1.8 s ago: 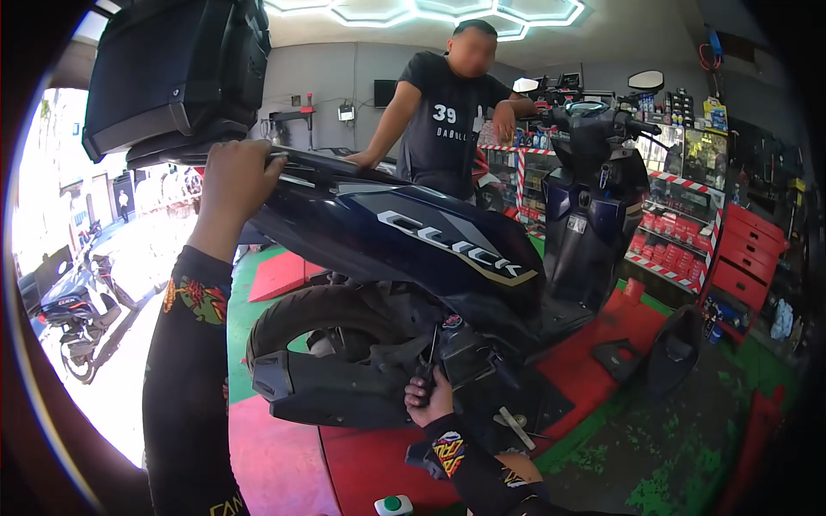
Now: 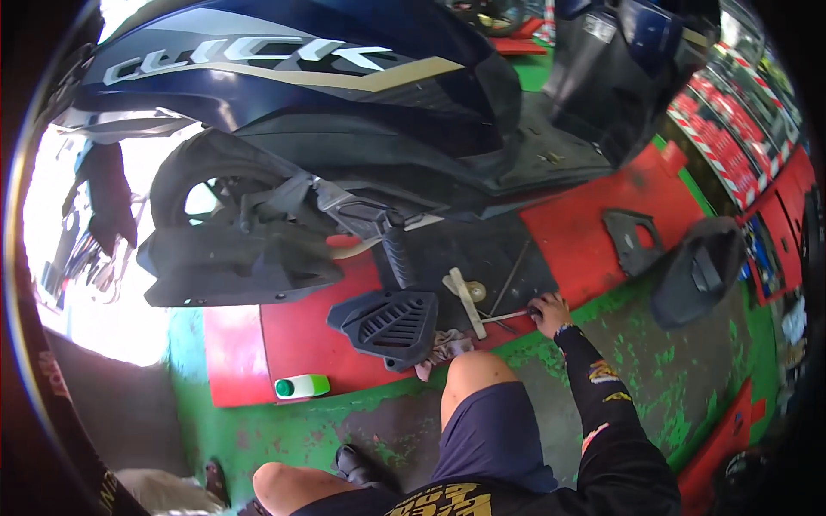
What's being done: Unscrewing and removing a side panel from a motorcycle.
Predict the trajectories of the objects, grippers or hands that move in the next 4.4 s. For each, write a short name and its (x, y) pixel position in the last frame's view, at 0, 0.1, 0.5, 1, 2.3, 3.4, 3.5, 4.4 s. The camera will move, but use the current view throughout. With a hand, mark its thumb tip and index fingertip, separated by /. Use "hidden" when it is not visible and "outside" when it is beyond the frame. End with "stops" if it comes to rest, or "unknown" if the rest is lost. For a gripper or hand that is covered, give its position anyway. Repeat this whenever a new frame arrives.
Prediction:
black vented plastic side cover: (387, 325) (387, 325) (387, 325) (392, 326) (372, 335) (375, 334) (371, 334) (284, 280)
right hand: (537, 316)/(533, 306) (534, 318)/(531, 306) (528, 318)/(536, 295) (531, 310)/(542, 288) (527, 312)/(540, 289) unknown

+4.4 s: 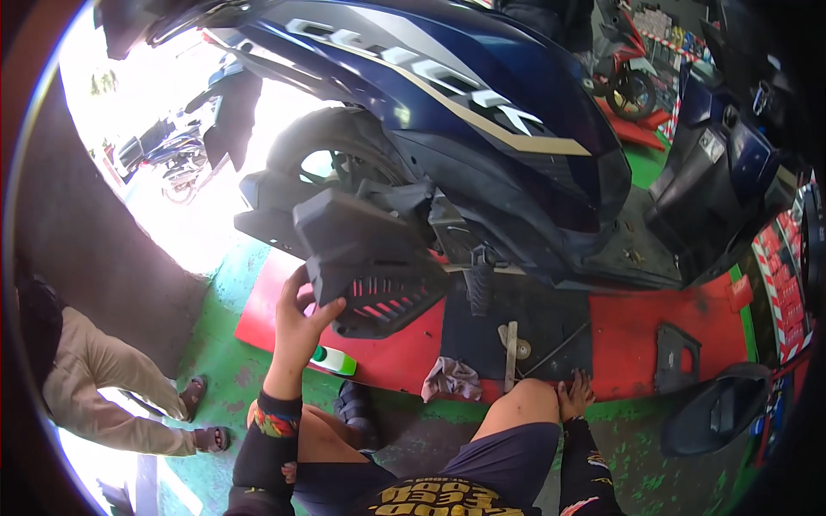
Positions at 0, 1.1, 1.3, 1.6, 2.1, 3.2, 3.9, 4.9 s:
black vented plastic side cover: (368, 264) (443, 229) (453, 221) (462, 217) (466, 215) (468, 218) (476, 218) (483, 223)
left hand: (339, 305)/(310, 268) (415, 239)/(403, 207) (424, 247)/(414, 213) (440, 242)/(420, 205) (442, 239)/(419, 204) (441, 243)/(415, 205) (456, 243)/(431, 220) (464, 261)/(441, 234)
right hand: (558, 387)/(577, 371) (484, 281)/(489, 272) (496, 275)/(495, 269) (507, 272)/(507, 267) (512, 273)/(518, 267) (505, 275)/(519, 268) (504, 274)/(521, 267) (502, 273)/(496, 272)

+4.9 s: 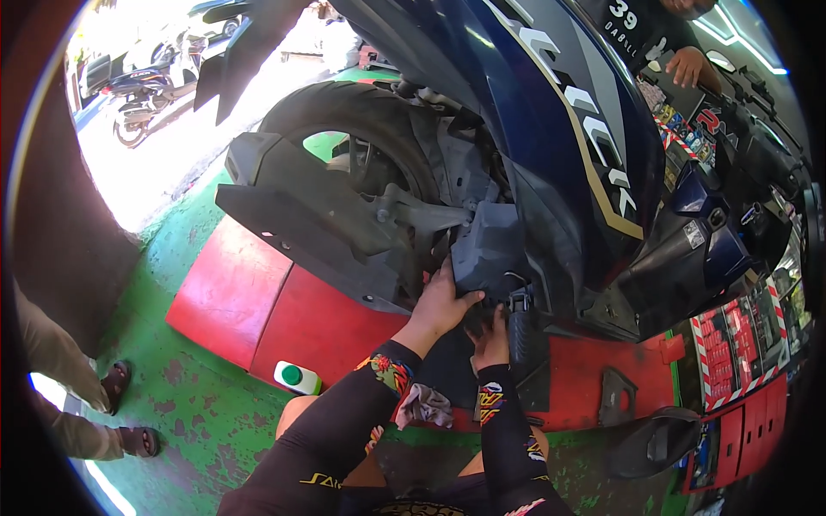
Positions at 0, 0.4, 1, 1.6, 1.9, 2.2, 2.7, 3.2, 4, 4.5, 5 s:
black vented plastic side cover: (490, 258) (491, 255) (491, 260) (480, 261) (479, 264) (486, 274) stops
metal T-handle socket wrench: hidden hidden hidden (543, 375) (543, 375) (543, 375) (538, 381) (580, 378) (640, 430) (562, 405) (519, 389)
flat wooden-handled brush: hidden hidden hidden hidden (483, 387) (483, 387) (483, 387) (532, 405) (531, 447) hidden hidden
small dark bolt: hidden hidden hidden hidden hidden hidden hidden hidden (471, 372) (478, 366) (445, 342)
left hand: (477, 296)/(452, 262) (478, 288)/(452, 249) (471, 282)/(455, 234) (468, 281)/(451, 235) (464, 287)/(441, 247) (448, 322)/(435, 281) (424, 379)/(411, 377) (437, 382)/(431, 376) (469, 378)/(467, 372) (472, 361)/(476, 355) (442, 343)/(447, 338)
right hand: (500, 310)/(489, 306) (500, 306)/(488, 302) (501, 304)/(486, 303) (494, 303)/(483, 302) (510, 336)/(505, 339) (536, 393)/(533, 400) (502, 390)/(506, 402) (540, 392)/(538, 389) (602, 455)/(598, 456) (544, 455)/(543, 450) (521, 431)/(520, 426)

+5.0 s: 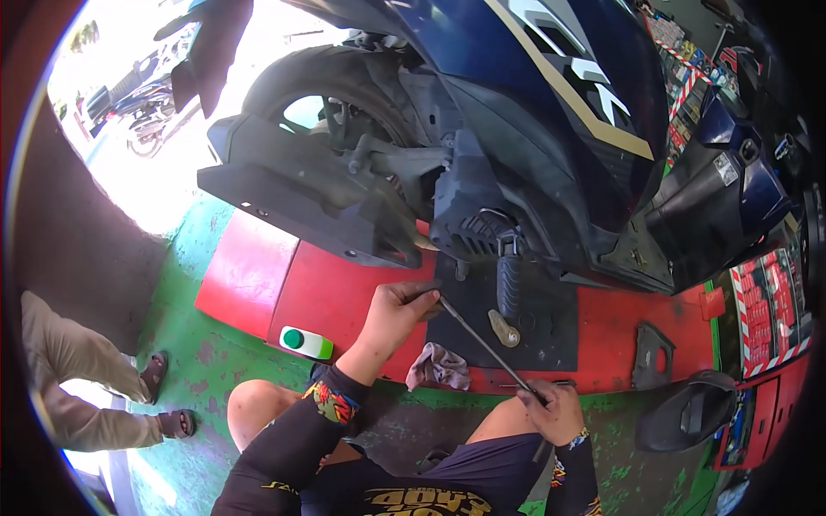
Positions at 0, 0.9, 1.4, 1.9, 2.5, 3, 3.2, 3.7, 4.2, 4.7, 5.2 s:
black vented plastic side cover: (471, 213) (471, 213) (471, 213) (486, 198) (485, 201) (492, 195) (494, 195) (494, 193) (499, 192) (498, 195) (492, 198)
metal T-handle socket wrench: (490, 351) (416, 333) (408, 334) (402, 318) (371, 304) (384, 294) (385, 289) (385, 262) (380, 265) (377, 272) (390, 288)
left hand: (433, 296)/(440, 291) (448, 265)/(444, 260) (448, 263)/(434, 251) (469, 208)/(442, 159) (465, 196)/(452, 167) (464, 204)/(449, 172) (463, 209)/(449, 175) (456, 197)/(443, 171) (461, 190)/(453, 166) (464, 190)/(451, 164) (467, 186)/(453, 158)
right hand: (528, 397)/(528, 391) (451, 356)/(445, 364) (452, 352)/(445, 359) (437, 345)/(426, 352) (436, 342)/(425, 346) (438, 345)/(430, 355) (433, 345)/(424, 360) (428, 346)/(420, 357) (430, 344)/(427, 345) (425, 334)/(416, 336) (429, 324)/(423, 330)

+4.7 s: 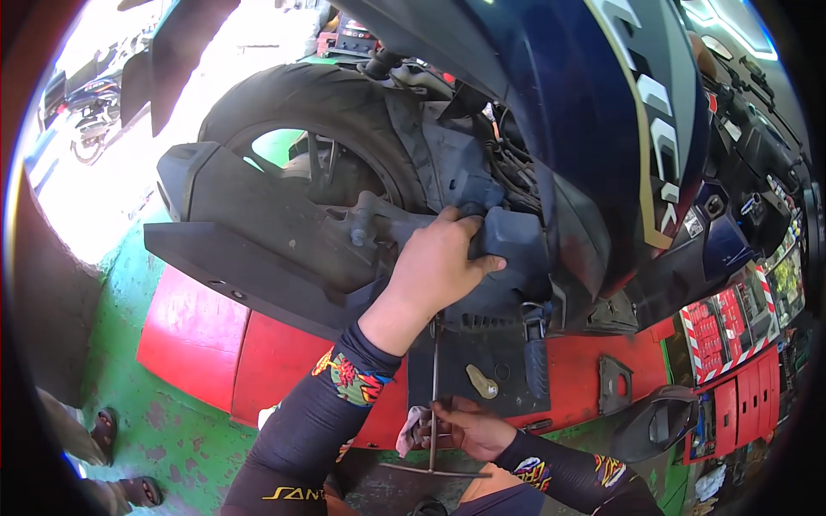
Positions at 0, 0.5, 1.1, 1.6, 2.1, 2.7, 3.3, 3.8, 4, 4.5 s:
black vented plastic side cover: (508, 268) (503, 271) (504, 271) (504, 272) (489, 291) stops
metal T-handle socket wrench: (435, 390) (433, 385) (437, 387) (429, 389) (448, 428) (477, 428) (522, 433) (523, 425) (522, 411) (517, 388)
small dark bolt: hidden hidden hidden hidden hidden (377, 367) (480, 378) (488, 364) hidden hidden
left hand: (485, 269)/(467, 237) (490, 265)/(471, 230) (492, 264)/(472, 230) (493, 263)/(473, 226) (449, 372)/(438, 360) (381, 384)/(379, 383) (476, 375)/(477, 372) (492, 367)/(486, 363) (506, 347)/(504, 343) (512, 332)/(511, 324)
right hand: (436, 413)/(423, 415) (435, 402)/(425, 405) (434, 394)/(429, 398) (433, 388)/(428, 393) (448, 438)/(447, 435) (483, 462)/(477, 464) (545, 468)/(539, 470) (545, 467)/(540, 466) (529, 454)/(528, 448) (518, 430)/(517, 423)

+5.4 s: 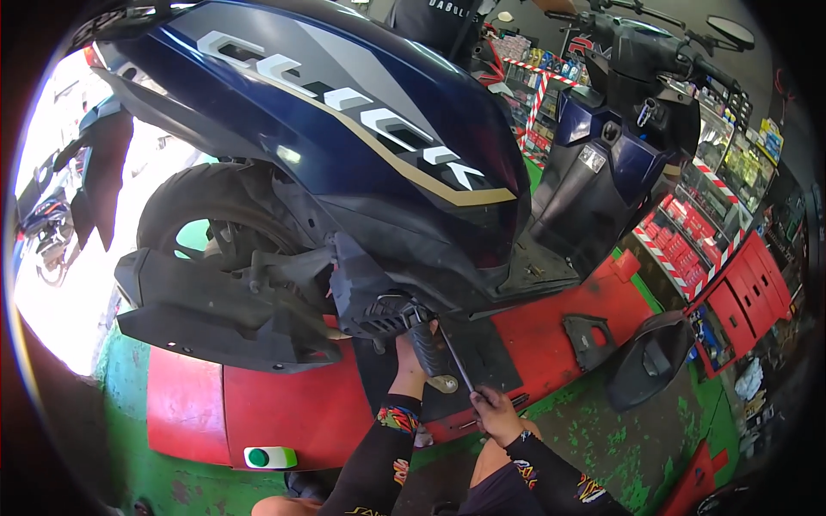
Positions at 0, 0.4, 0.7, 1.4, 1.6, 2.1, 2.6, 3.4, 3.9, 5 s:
metal T-handle socket wrench: (461, 369) (465, 375) (468, 386) (466, 386) (470, 385) (465, 383) (464, 381) (465, 383) (466, 392) (373, 409)
left hand: (434, 326)/(432, 321) (453, 353)/(459, 355) (454, 355)/(454, 359) (455, 355)/(458, 359) (459, 352)/(458, 358) (461, 348)/(458, 352) (454, 350)/(451, 352) (453, 352)/(445, 348) (454, 351)/(444, 353) (363, 389)/(364, 375)
right hand: (474, 396)/(468, 396) (482, 388)/(479, 397) (500, 380)/(494, 388) (453, 387)/(457, 399) (461, 389)/(469, 396) (456, 397)/(464, 405) (454, 395)/(463, 403) (470, 446)/(488, 417) (498, 409)/(472, 417) (389, 486)/(386, 461)

